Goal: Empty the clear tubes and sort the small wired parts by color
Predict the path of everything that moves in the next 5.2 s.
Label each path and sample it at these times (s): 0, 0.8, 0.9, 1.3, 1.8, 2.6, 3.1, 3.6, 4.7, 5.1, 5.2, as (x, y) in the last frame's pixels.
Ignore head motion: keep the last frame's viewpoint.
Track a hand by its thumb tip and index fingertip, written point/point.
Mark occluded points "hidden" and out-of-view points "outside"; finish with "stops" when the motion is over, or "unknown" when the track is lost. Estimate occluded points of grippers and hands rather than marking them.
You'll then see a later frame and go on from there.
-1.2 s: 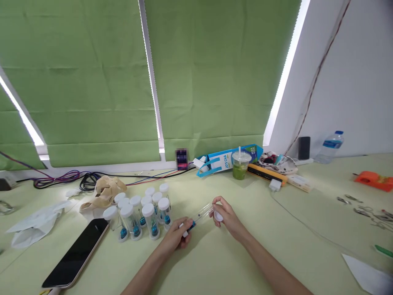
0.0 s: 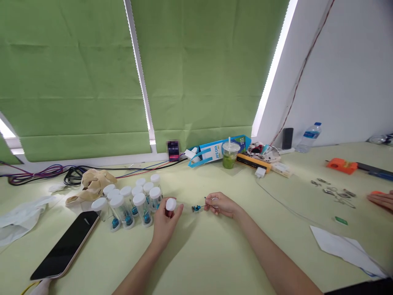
clear tube with white base: (171, 206) (193, 196) (156, 172) stops
clear tube with white base: (157, 201) (157, 201) (157, 201) (155, 199) (177, 202) (189, 207) (186, 209) (182, 197) (171, 196) (177, 178) (175, 173)
white tube cap: hidden (214, 180) (201, 167) stops
white tube cap: (155, 192) (155, 192) (155, 192) (169, 195) (186, 199) hidden hidden (206, 197) (217, 203) (213, 187) (209, 187)
blue wired part: (157, 209) (157, 209) (157, 209) hidden hidden (187, 209) (186, 205) (186, 200) (183, 211) stops
left hand: (182, 206)/(177, 203) (184, 209)/(186, 193) (181, 209)/(184, 194) (163, 200)/(158, 186) (172, 207)/(177, 194) (194, 214)/(188, 210) (191, 203)/(190, 215) (183, 200)/(185, 201) (177, 197)/(179, 191) (172, 193)/(174, 178) (168, 191)/(166, 175)
right hand: (205, 200)/(207, 204) (215, 185)/(216, 180) unknown

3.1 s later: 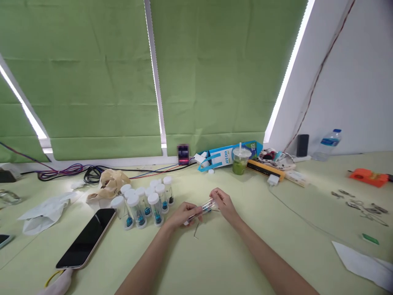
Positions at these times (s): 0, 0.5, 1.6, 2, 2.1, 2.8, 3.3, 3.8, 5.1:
clear tube with white base: (199, 212) (195, 198) (188, 196) (194, 180) (194, 175) stops
clear tube with white base: (168, 190) (168, 190) (168, 190) (168, 190) (171, 192) (193, 202) (196, 201) (193, 201) (181, 199)
white tube cap: hidden (216, 197) (228, 205) (222, 191) (218, 190) (225, 168) stops
white tube cap: (167, 179) (167, 179) (167, 179) (167, 179) (171, 182) (204, 205) (215, 200) (214, 205) (220, 193)
left hand: (203, 207)/(201, 219) (194, 203)/(196, 205) (189, 200)/(190, 194) (184, 196)/(186, 181) (180, 194)/(178, 178) (195, 206)/(203, 198) (198, 204)/(197, 198) (194, 198)/(192, 202) (183, 196)/(185, 193)
right hand: (213, 192)/(211, 197) (210, 202)/(205, 204) (223, 215)/(215, 209) (221, 189)/(220, 180) (218, 194)/(218, 185) (207, 213)/(206, 204) (213, 197)/(212, 198) (213, 209)/(206, 200) (221, 194)/(220, 194)

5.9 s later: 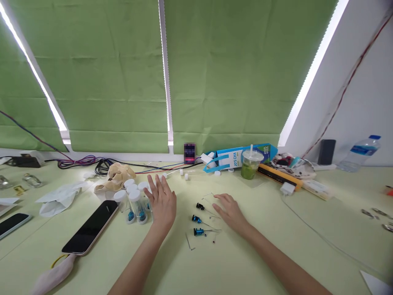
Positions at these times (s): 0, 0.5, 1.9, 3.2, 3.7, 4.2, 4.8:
clear tube with white base: (173, 197) (182, 200) hidden (180, 199) (177, 173) (179, 180) (179, 180)
clear tube with white base: (157, 206) (157, 206) (157, 206) (157, 206) (157, 206) (157, 198) (188, 213)
white tube cap: (178, 193) (196, 201) (219, 210) (232, 217) (236, 176) stops
white tube cap: (155, 196) (155, 196) (155, 196) (155, 196) (155, 196) (175, 205) (201, 218)
blue wired part: (170, 202) (175, 200) hidden (207, 208) (207, 208) (207, 208) hidden
blue wired part: (159, 216) (159, 216) (159, 216) (159, 216) (159, 216) (167, 212) (176, 208)
left hand: (170, 191)/(165, 176) (188, 204)/(199, 194) unknown
right hand: (216, 205)/(213, 198) (209, 215)/(206, 199) (217, 210)/(212, 201) (229, 217)/(224, 212) (231, 195)/(232, 188) (230, 198)/(228, 197) (200, 227)/(204, 218)

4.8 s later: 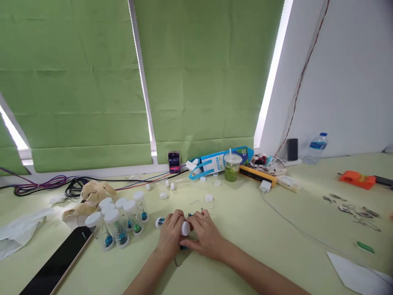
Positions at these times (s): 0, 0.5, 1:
clear tube with white base: (173, 225) (185, 218) (182, 219)
white tube cap: (185, 229) (198, 214) (201, 220)
blue wired part: (161, 222) (166, 223) (171, 223)
left hand: (183, 224)/(186, 225) (185, 220)/(184, 213) (181, 223)/(180, 215)
right hand: (184, 239)/(188, 228) (195, 218)/(197, 217) (203, 225)/(193, 213)

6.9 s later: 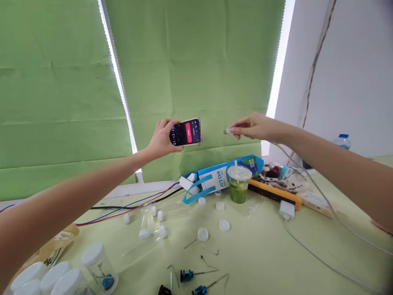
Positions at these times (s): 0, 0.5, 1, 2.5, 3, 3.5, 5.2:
phone with lit timer screen: (185, 133) (188, 131) (191, 135) (167, 170) (164, 177) (164, 180) (158, 189)
white charging cable: (313, 182) (300, 179) (303, 186) (262, 156) (277, 156) (278, 141) (320, 269)
left hand: (182, 146)/(182, 124) (183, 144)/(185, 120) (185, 147)/(188, 123) (164, 179)/(164, 165) (163, 185)/(162, 171) (164, 185)/(160, 174) (72, 254)/(107, 204)
right hand: (229, 131)/(227, 134) (211, 130)/(209, 136) (211, 135)/(218, 144) (250, 153)/(242, 153) (273, 151)/(263, 154) (277, 139)/(278, 141) (257, 189)/(255, 182)

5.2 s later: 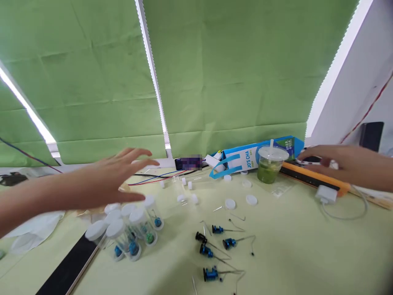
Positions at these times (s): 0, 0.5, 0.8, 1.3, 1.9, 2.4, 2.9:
clear tube with white base: (124, 240) (115, 251) (110, 256) (113, 267) (202, 263) (193, 276) (185, 255)
white tube cap: (115, 229) (114, 238) (114, 242) (116, 249) (233, 266) (221, 293) (226, 280)
left hand: (145, 197)/(160, 167) (128, 258)/(128, 231) (124, 248)/(119, 231) (129, 262)/(120, 240) (206, 275)/(201, 258) (191, 254)/(187, 263) (184, 239)/(177, 248)
right hand: (299, 168)/(297, 162) outside outside/(192, 283) (205, 270)/(199, 248) (223, 231)/(222, 252) (212, 288)/(201, 273) (213, 282)/(201, 254)

